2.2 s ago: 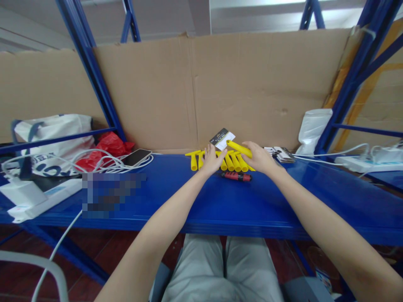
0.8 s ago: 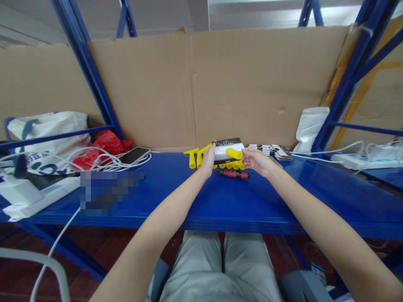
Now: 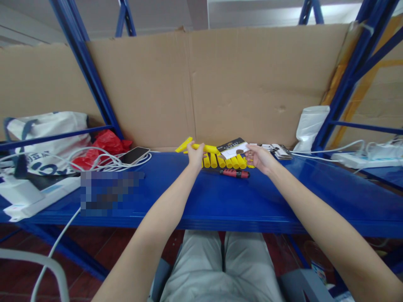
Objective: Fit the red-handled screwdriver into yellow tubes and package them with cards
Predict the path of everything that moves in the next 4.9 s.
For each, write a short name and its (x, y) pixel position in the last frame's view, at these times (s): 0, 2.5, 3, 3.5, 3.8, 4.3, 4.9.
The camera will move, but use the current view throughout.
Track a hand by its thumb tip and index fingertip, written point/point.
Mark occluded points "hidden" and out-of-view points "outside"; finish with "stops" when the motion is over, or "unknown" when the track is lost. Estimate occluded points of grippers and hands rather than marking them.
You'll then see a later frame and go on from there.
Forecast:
yellow T-shaped scraper with tube handle: (199, 148) (206, 146) (215, 158) (212, 162) (210, 164) (210, 164) (211, 167)
black and white packaging card: (233, 148) (278, 150) (279, 150) (280, 150) (280, 150) (280, 150) hidden
red and black screwdriver: (234, 174) (234, 174) (234, 174) (234, 174) (232, 172) (237, 165) (262, 145)
left hand: (203, 144)/(195, 140) (214, 151)/(213, 145) (217, 152)/(211, 144) (215, 154)/(214, 149) (215, 155)/(213, 153) (215, 155)/(213, 152) (218, 160)/(216, 157)
right hand: (245, 146)/(247, 149) (283, 152)/(279, 151) (259, 143)/(258, 145) (238, 173)/(241, 174) (233, 177)/(235, 175) (241, 163)/(244, 163) (275, 129)/(277, 138)

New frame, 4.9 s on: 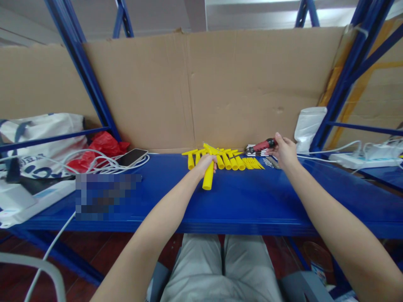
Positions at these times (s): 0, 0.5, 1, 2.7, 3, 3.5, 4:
left hand: (217, 162)/(216, 158) (221, 166)/(221, 163) (222, 166)/(222, 164) (221, 163)/(221, 159) stops
right hand: (274, 130)/(276, 139) (274, 131)/(276, 139) (274, 130)/(276, 139) (269, 134)/(270, 139) (266, 133)/(269, 139) (267, 133)/(268, 141) (264, 135)/(266, 144)

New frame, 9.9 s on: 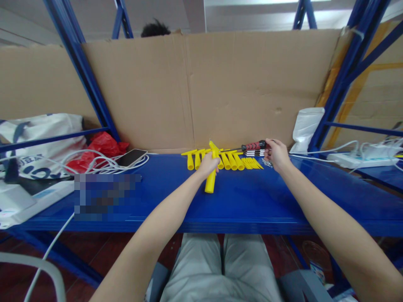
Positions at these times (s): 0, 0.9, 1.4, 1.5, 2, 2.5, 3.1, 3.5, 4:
yellow T-shaped scraper with tube handle: (213, 171) (215, 171) (218, 172) (220, 173) (222, 174) (223, 175) (223, 175) (219, 174) (219, 174)
red and black screwdriver: (254, 146) (232, 169) stops
left hand: (218, 163)/(220, 159) (220, 162)/(223, 158) (226, 165)/(229, 162) (227, 166)/(231, 163) (231, 169)/(235, 165) (231, 170)/(235, 167) (230, 171)/(234, 167) (227, 168)/(230, 164) (227, 168)/(230, 164)
right hand: (264, 137)/(267, 142) (238, 170)/(242, 166) (239, 164)/(239, 162) (239, 161)/(238, 160) (239, 158)/(239, 158) (240, 159)/(240, 160) (240, 160)/(240, 161) (256, 150)/(254, 151) (268, 158)/(267, 161)

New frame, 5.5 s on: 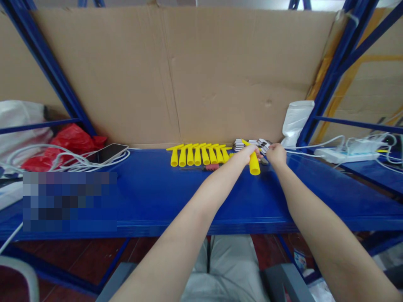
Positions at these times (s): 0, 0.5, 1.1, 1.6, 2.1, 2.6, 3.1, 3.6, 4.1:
yellow T-shaped scraper with tube handle: (253, 157) (230, 152) (193, 161) (197, 167) (198, 167) (199, 168) (201, 169) (200, 169) (198, 167)
red and black screwdriver: (213, 168) (213, 168) (213, 168) (210, 169) (214, 158) (235, 140) stops
left hand: (260, 154)/(262, 151) (236, 145)/(238, 141) (200, 152)/(193, 140) (205, 160)/(199, 145) (207, 159)/(199, 144) (207, 159)/(202, 148) (210, 159)/(204, 149) (210, 159)/(203, 149) (208, 158)/(202, 142)
right hand: (270, 150)/(267, 147) (258, 158)/(254, 157) (248, 153)/(247, 156) (225, 169)/(228, 170) (232, 149)/(239, 148) (253, 128)/(260, 137) (252, 129)/(257, 138) (250, 131)/(255, 134) (254, 130)/(252, 133)

